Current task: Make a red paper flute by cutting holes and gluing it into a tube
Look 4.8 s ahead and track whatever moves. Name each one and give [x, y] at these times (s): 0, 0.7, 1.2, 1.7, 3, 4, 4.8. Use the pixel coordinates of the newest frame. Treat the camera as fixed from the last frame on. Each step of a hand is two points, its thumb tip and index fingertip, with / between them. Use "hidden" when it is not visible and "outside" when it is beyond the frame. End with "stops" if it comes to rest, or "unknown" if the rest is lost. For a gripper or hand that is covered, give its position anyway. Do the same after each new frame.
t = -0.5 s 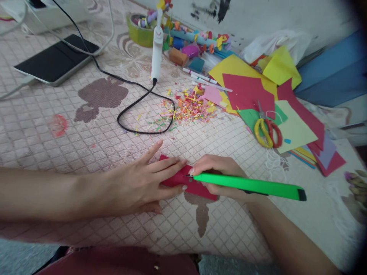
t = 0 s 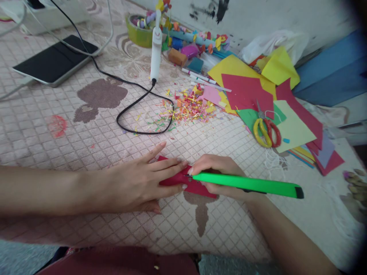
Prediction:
left hand: [161, 209]/[183, 188] [158, 206]/[182, 189] [161, 206]/[180, 190] [160, 206]/[177, 189] [158, 192]/[182, 186] [159, 185]/[179, 187] [162, 189]/[183, 185]

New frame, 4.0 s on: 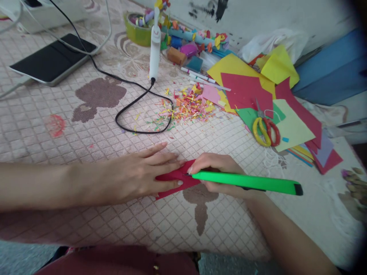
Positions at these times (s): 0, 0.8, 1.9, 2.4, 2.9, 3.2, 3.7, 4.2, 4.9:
left hand: [158, 184]/[178, 186] [161, 188]/[183, 184] [163, 190]/[183, 186] [163, 194]/[184, 190] [160, 188]/[184, 189] [167, 197]/[186, 187] [161, 198]/[186, 190] [165, 200]/[187, 188] [160, 203]/[185, 189]

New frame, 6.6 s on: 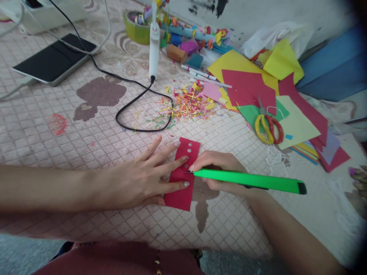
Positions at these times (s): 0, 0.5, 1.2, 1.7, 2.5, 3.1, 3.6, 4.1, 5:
green utility knife: [248, 180] [248, 180] [249, 180] [248, 180] [248, 180] [249, 184] [249, 185] [250, 185] [251, 189]
left hand: [164, 197]/[185, 184] [164, 197]/[185, 186] [162, 197]/[184, 185] [161, 198]/[183, 185] [164, 201]/[186, 183] [162, 205]/[181, 178] stops

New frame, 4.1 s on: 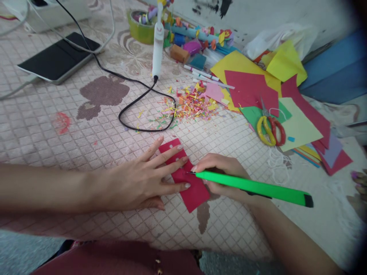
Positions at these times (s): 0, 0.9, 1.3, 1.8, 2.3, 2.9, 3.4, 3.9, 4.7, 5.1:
green utility knife: [252, 187] [254, 191] [254, 192] [254, 196] [254, 197] [255, 201] [256, 204] [255, 204] [256, 206] [257, 209]
left hand: [164, 206]/[187, 188] [165, 204]/[189, 189] [163, 202]/[187, 190] [163, 200]/[189, 190] [163, 199]/[187, 189] [162, 199]/[188, 190] [163, 200]/[187, 190] [165, 203]/[186, 188] [168, 204]/[186, 188] [168, 204]/[186, 188]

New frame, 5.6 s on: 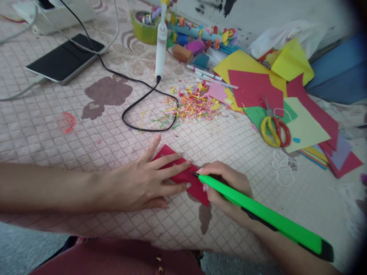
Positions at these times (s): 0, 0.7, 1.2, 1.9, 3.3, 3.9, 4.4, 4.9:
red paper strip with holes: [183, 176] [184, 175] [183, 176] [184, 174] [185, 174] [186, 176] [190, 177] [186, 179]
green utility knife: [261, 212] [261, 218] [261, 224] [256, 206] [256, 203] [262, 196] [256, 174] [260, 171]
left hand: [170, 204]/[187, 187] [170, 206]/[189, 189] [171, 206]/[189, 189] [174, 204]/[190, 187] [176, 204]/[192, 186] [177, 204]/[192, 187] [191, 175]/[189, 178] [186, 150]/[187, 155]
right hand: [206, 182]/[199, 177] [207, 183]/[199, 177] [206, 185]/[199, 177] [206, 180]/[200, 174] [207, 179]/[201, 174] [210, 177]/[206, 174] [216, 165]/[215, 159] [224, 161]/[222, 155]

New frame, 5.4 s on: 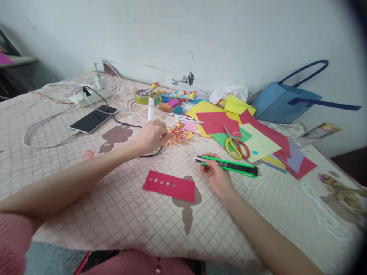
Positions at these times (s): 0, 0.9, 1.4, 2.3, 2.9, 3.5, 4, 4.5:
red paper strip with holes: [170, 186] [170, 186] [170, 185] [174, 165] [178, 169] [182, 168] [185, 170] [177, 173]
green utility knife: [227, 165] [219, 159] [219, 160] [225, 155] [203, 175] [208, 178] [212, 178] hidden
left hand: [173, 134]/[164, 141] [154, 158]/[160, 161] [161, 173]/[161, 169] [172, 150]/[176, 151] [178, 153]/[182, 155] [157, 139]/[163, 141] [167, 163]/[171, 158] [174, 219]/[174, 221]
right hand: [204, 160]/[205, 157] [197, 157]/[197, 154] [197, 160]/[197, 155] [203, 149]/[201, 144] [184, 165]/[190, 158] [187, 166]/[192, 162] [189, 166]/[194, 162] unknown

